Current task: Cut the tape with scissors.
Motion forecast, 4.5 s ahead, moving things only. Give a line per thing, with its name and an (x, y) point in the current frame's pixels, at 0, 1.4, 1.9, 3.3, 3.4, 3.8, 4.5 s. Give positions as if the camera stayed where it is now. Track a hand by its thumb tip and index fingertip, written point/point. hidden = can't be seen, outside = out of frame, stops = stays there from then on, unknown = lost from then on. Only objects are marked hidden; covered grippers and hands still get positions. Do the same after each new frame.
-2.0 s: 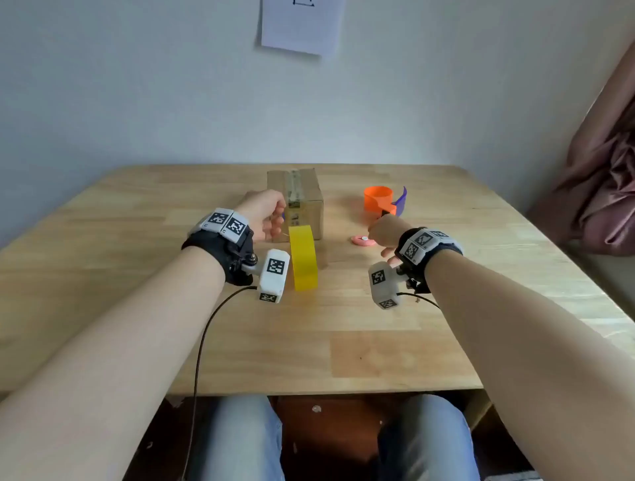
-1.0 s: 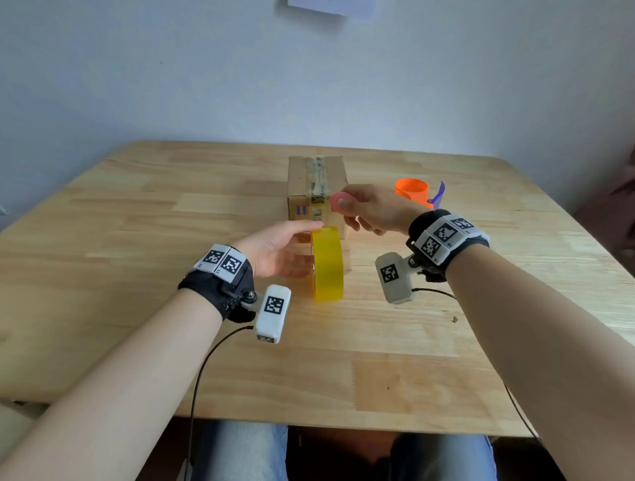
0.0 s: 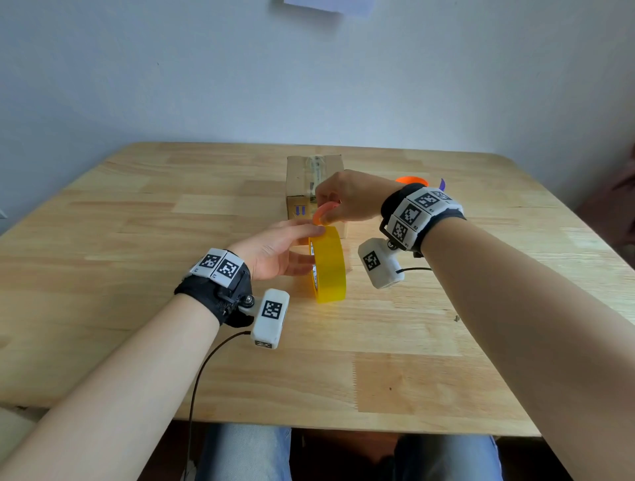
small pink cutter: (323, 211) (323, 211) (329, 210) (339, 212) (340, 210) (341, 204) (369, 223)
right hand: (321, 217)/(329, 216) (322, 219)/(326, 217) (330, 217)/(337, 214) (336, 222)/(342, 219) (338, 218)/(344, 216) (337, 214)/(347, 211) (365, 224)/(373, 231)

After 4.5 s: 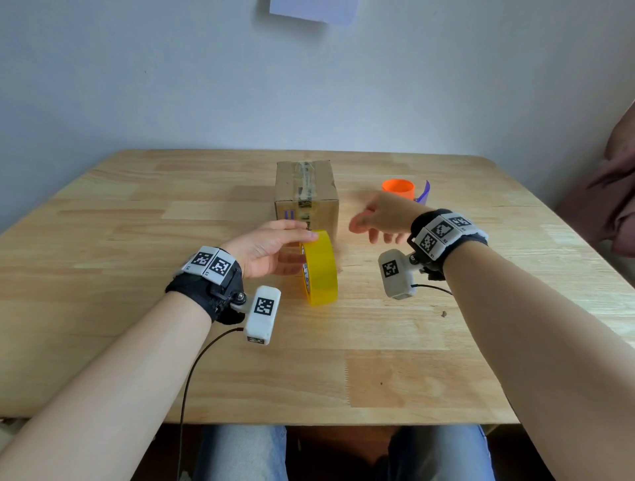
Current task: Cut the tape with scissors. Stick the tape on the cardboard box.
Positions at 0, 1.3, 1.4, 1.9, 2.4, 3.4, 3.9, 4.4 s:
yellow tape roll: (319, 268) (428, 276) (430, 284) (398, 261) stops
small pink cutter: (357, 224) (385, 238) stops
left hand: (315, 240)/(310, 228) (308, 225)/(310, 235) (308, 224)/(311, 235) (312, 229)/(309, 237) (307, 238)/(301, 245) (308, 234)/(302, 243) (308, 234)/(303, 243) (298, 239)/(305, 244)
right hand: (353, 225)/(361, 232) (385, 239)/(408, 236) (389, 249)/(413, 247) (379, 216)/(392, 227) (301, 199)/(295, 195) (297, 223)/(296, 193) (298, 221)/(296, 195) (297, 227)/(296, 194)

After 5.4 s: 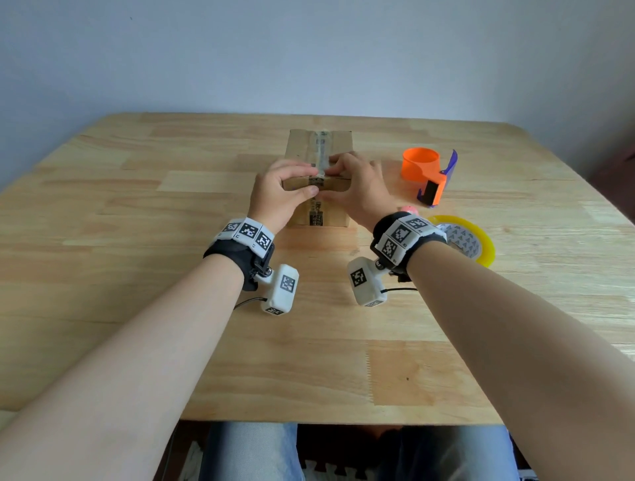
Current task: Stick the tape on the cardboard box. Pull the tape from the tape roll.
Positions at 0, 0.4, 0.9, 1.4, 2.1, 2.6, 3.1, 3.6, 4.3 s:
yellow tape roll: (459, 240) (459, 240) (459, 240) (459, 240) (459, 240) (459, 240) (482, 288) (416, 264) (389, 224)
left hand: (315, 188)/(317, 173) (312, 201)/(315, 170) (304, 185)/(314, 168) (290, 187)/(314, 164) (278, 190)/(312, 164) (296, 184)/(319, 153) (361, 218)/(377, 208) (376, 211)/(376, 210) (368, 213)/(365, 208)
right hand: (316, 197)/(328, 180) (325, 210)/(336, 172) (322, 213)/(359, 165) (306, 196)/(357, 174) (309, 185)/(351, 165) (364, 206)/(367, 196) (418, 248)/(423, 219) (378, 199)/(375, 185) (369, 196)/(375, 190)

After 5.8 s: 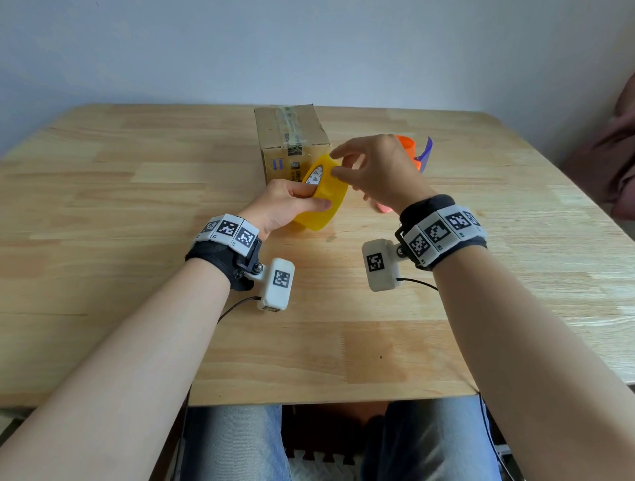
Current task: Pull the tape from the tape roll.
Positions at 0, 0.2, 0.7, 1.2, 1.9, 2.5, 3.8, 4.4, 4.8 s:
yellow tape roll: (322, 192) (323, 191) (320, 192) (319, 192) (319, 204) (320, 222) (328, 234) (325, 235) (326, 240)
left hand: (335, 203)/(331, 196) (335, 203)/(332, 197) (335, 204)/(332, 198) (332, 202)/(333, 197) (331, 182)/(330, 188) (336, 184)/(331, 199) (347, 194)/(336, 205) (342, 196)/(329, 205) (333, 190)/(334, 194)
right hand: (334, 169)/(333, 162) (336, 166)/(336, 167) (333, 178)/(335, 179) (333, 175)/(333, 165) (344, 160)/(341, 162) (344, 175)/(343, 176) (353, 166)/(354, 176) (341, 168)/(349, 175) (334, 165)/(347, 177)

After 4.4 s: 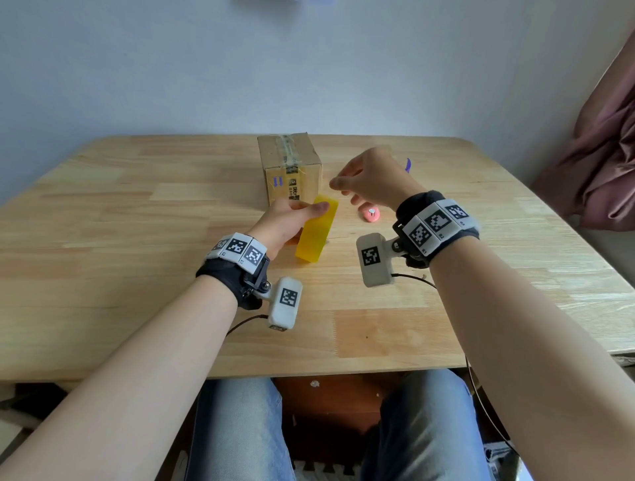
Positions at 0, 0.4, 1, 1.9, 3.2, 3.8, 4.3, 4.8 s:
left hand: (331, 203)/(321, 213) (324, 198)/(324, 202) (322, 198)/(327, 210) (317, 196)/(326, 196) (315, 202)/(305, 206) (311, 208)/(316, 218) (317, 208)/(323, 218) (320, 213)/(319, 216)
right hand: (330, 181)/(337, 187) (324, 178)/(335, 188) (321, 189)/(343, 201) (327, 193)/(329, 199) (318, 207)/(317, 208) (311, 208)/(326, 207) (318, 211)/(321, 199) (323, 216)/(328, 205)

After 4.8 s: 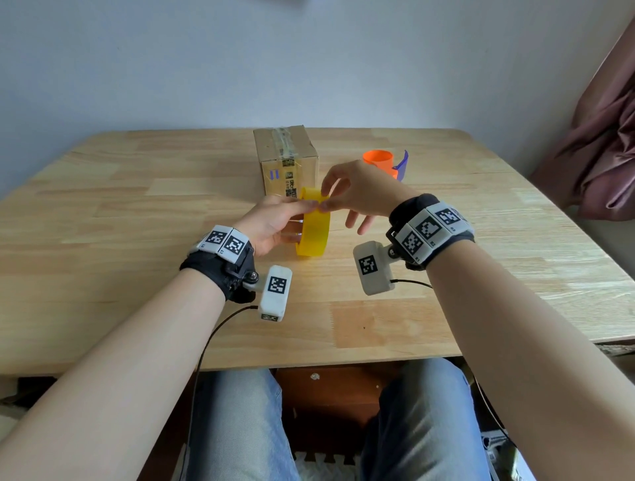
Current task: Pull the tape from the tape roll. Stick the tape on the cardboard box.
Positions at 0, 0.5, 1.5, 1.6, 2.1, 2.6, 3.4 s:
yellow tape roll: (314, 223) (314, 221) (332, 209) (340, 196) (331, 198) (385, 193) (415, 204)
left hand: (317, 205)/(316, 208) (319, 200)/(315, 204) (327, 187)/(331, 196) (331, 178)/(336, 191) (289, 166)/(290, 145) (297, 169)/(298, 163) (292, 164)/(297, 162)
right hand: (320, 208)/(324, 197) (324, 206)/(328, 204) (329, 212)/(337, 213) (339, 200)/(343, 205) (322, 206)/(327, 197) (375, 201)/(390, 203) (366, 199)/(367, 196)

